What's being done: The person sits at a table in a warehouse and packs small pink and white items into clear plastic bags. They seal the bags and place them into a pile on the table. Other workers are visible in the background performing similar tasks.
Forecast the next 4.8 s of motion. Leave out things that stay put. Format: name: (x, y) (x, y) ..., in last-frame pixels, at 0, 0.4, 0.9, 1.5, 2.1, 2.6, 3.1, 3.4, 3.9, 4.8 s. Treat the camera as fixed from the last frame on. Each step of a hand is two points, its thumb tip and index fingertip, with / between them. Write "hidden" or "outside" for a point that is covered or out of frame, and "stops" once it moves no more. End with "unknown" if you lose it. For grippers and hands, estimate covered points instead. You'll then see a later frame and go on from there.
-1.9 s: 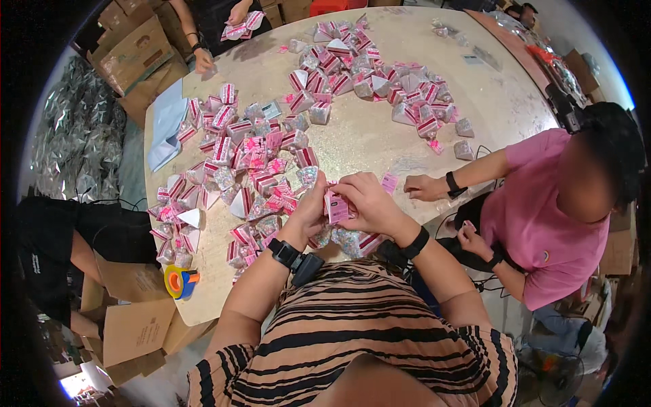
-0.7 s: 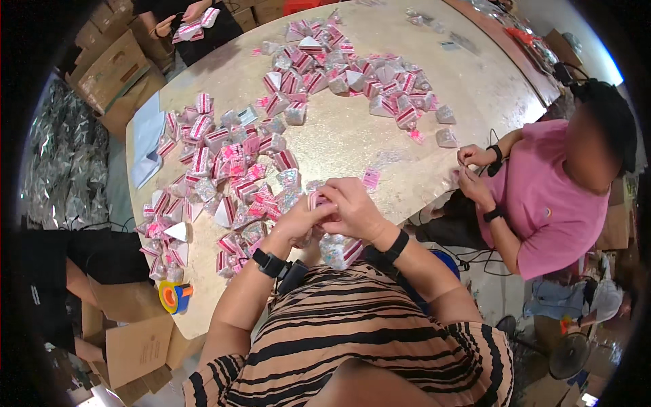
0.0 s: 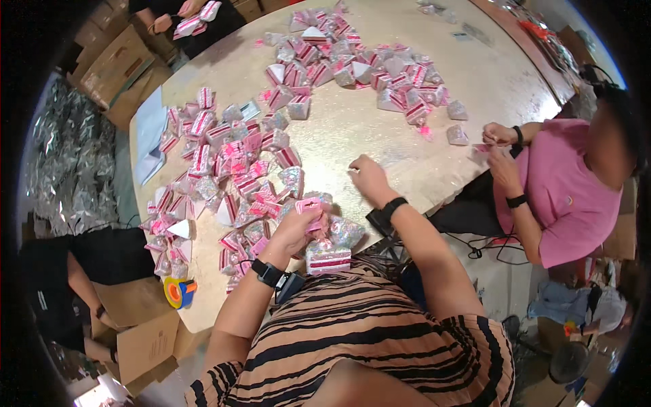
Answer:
bunch of glittery cake-slice ornaments with pink tags: (328, 239) (318, 239) (325, 225) (325, 226) (319, 231) (320, 232) (323, 234) (325, 235) (327, 237) (326, 223)
thin clear plastic tie: hidden (353, 173) (348, 179) (324, 185) (313, 193) (316, 194) (318, 199) (320, 201) (320, 197) (330, 175)
left hand: (321, 209)/(331, 209) (311, 204)/(320, 205) (317, 191)/(326, 185) (322, 191)/(326, 194) (320, 194)/(323, 198) (321, 194)/(325, 198) (322, 198)/(327, 199) (324, 200)/(330, 198) (335, 202)/(341, 197) (319, 182)/(331, 174)
right hand: (350, 173)/(352, 169) (354, 162)/(354, 163) (345, 172)/(346, 174) (331, 187)/(331, 183) (320, 193)/(320, 189) (322, 194)/(324, 191) (325, 201)/(326, 196) (326, 204)/(328, 198) (325, 202)/(327, 195) (331, 168)/(333, 169)

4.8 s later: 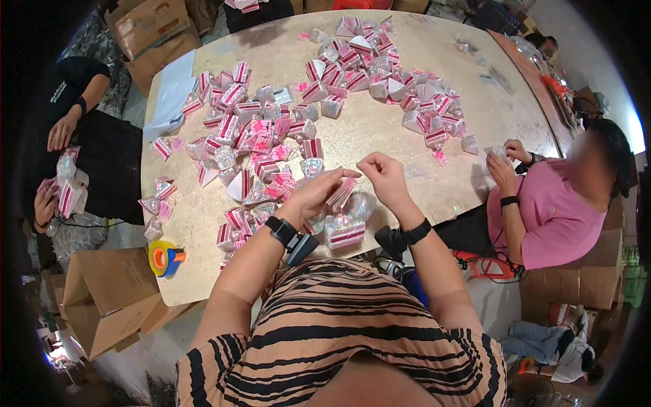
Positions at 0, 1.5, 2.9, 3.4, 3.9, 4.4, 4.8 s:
bunch of glittery cake-slice ornaments with pink tags: (344, 216) (347, 190) (348, 185) (346, 186) (344, 188) stops
thin clear plastic tie: (358, 171) (349, 156) (356, 156) (357, 168) stops
left hand: (347, 175)/(357, 172) (344, 152)/(344, 156) (354, 159)/(354, 164) (355, 165)/(352, 172) (349, 164)/(350, 166) (347, 161)/(351, 165) (349, 165)/(351, 171)
right hand: (361, 165)/(362, 167) (351, 161)/(352, 160) (360, 158)/(358, 158) (384, 142)/(382, 144) (356, 161)/(358, 161) (359, 166)/(359, 163) (355, 168)/(354, 166)

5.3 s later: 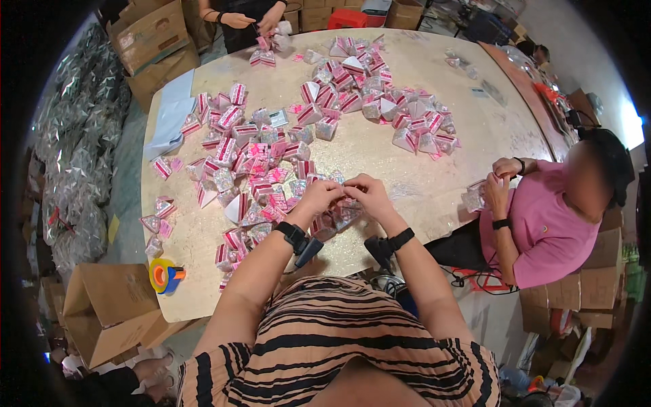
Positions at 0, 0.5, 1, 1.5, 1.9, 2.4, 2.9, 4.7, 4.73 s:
bunch of glittery cake-slice ornaments with pink tags: (337, 214) (339, 214) (332, 211) (347, 205) (342, 207) (346, 204) (345, 208) (339, 216) (340, 214)
left hand: (343, 191)/(344, 197) (345, 194)/(344, 201) (343, 195)/(342, 199) (343, 168)/(348, 168) (342, 179)/(345, 184) (342, 174)/(343, 179) (348, 189)/(341, 189) (354, 190)/(353, 189) (355, 186)/(353, 186)
right hand: (347, 190)/(345, 188) (346, 190)/(345, 187) (372, 173)/(371, 174) (368, 192)/(370, 193) (350, 170)/(351, 172) (352, 176)/(346, 179) (349, 185)/(343, 179) (366, 180)/(367, 176) (367, 178)/(368, 173)

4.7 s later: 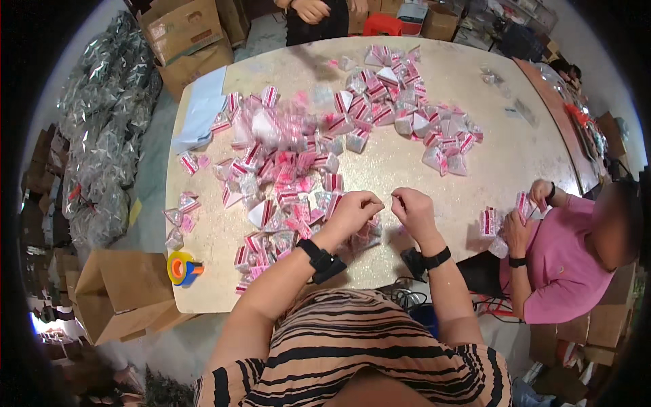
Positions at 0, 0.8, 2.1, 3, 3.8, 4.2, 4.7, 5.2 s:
bunch of glittery cake-slice ornaments with pink tags: (363, 232) (282, 188) hidden hidden hidden hidden hidden hidden
bunch of pink and white cake-slice ornaments: hidden hidden (366, 141) (362, 185) (356, 207) (342, 200) (353, 209) (356, 231)
glittery cake-slice ornament with pink tag: hidden hidden hidden (411, 164) (369, 213) hidden hidden hidden
glittery cake-slice ornament with pink tag: hidden hidden hidden (367, 139) (359, 144) (361, 136) (355, 217) hidden
left hand: (380, 206)/(379, 206) (266, 169)/(266, 169) (365, 113)/(365, 122) (357, 162)/(373, 168) (341, 180)/(345, 190) (334, 183)/(337, 179) (369, 187)/(368, 166) (363, 197)/(372, 193)
right hand: (394, 199)/(395, 195) (359, 152)/(351, 136) (398, 217)/(400, 200) (408, 168)/(422, 157) (376, 143)/(383, 141) (382, 137)/(384, 138) (372, 183)/(367, 173) (365, 203)/(365, 196)

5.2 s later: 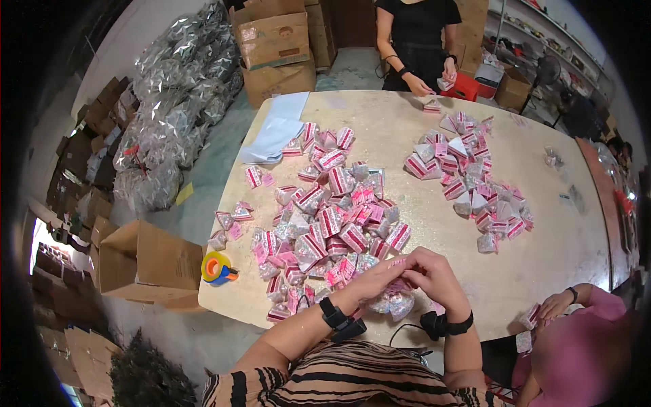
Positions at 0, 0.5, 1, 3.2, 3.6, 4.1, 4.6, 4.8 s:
bunch of pink and white cake-slice ornaments: (393, 295) (378, 304) (375, 290) (383, 277) (394, 253) (390, 258) (383, 248) (382, 249)
left hand: (408, 267)/(417, 264) (401, 284)/(409, 284) (396, 271)/(400, 233) (391, 190)/(400, 186) (407, 233)/(427, 226) (399, 242)/(406, 249) (384, 223)/(394, 232) (382, 226)/(392, 234)
right hand: (408, 273)/(410, 267) (393, 277)/(398, 270) (391, 264)/(392, 256) (385, 279)/(384, 275) (408, 242)/(409, 239) (406, 234)/(405, 221) (410, 175)/(426, 161) (411, 176)/(421, 166)

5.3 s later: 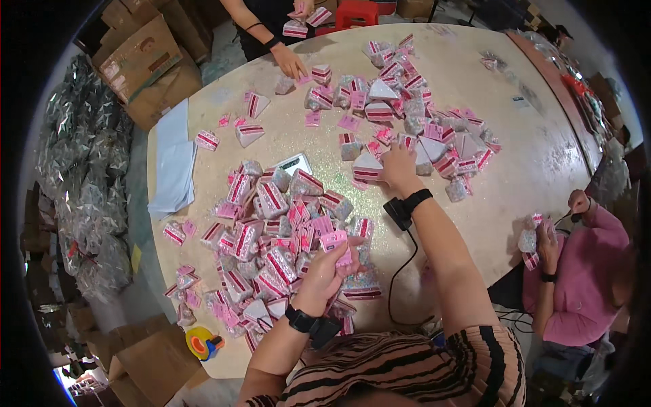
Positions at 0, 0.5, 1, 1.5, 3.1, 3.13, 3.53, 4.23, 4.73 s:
bunch of pink and white cake-slice ornaments: (353, 273) (354, 279) (345, 277) (349, 267) (364, 312) (364, 310) (360, 296) (357, 281) (373, 341)
glittery cake-slice ornament with pink tag: (367, 168) (360, 191) (367, 303) (367, 280) hidden hidden hidden hidden hidden
glittery cake-slice ornament with pink tag: hidden (394, 182) (394, 182) (399, 171) (377, 333) (377, 331) hidden hidden hidden
glittery cake-slice ornament with pink tag: (351, 149) (351, 149) (351, 149) (351, 149) (351, 149) (351, 149) (351, 149) (429, 264) (384, 355)
left hand: (344, 241)/(360, 241) (323, 235)/(353, 239) (345, 251)/(347, 241) (342, 264)/(337, 255) (361, 282)/(359, 276) (364, 280)/(363, 278) (350, 271)/(355, 272) (363, 282)/(349, 263) (370, 314)/(377, 300)
right hand: (383, 171)/(386, 161) (356, 199)/(351, 171) (381, 280)/(363, 263) (364, 170)/(368, 161) (361, 287)/(364, 278) (356, 280)/(359, 270) (365, 162)/(375, 148) (426, 229)/(425, 205) (368, 324)/(374, 301)

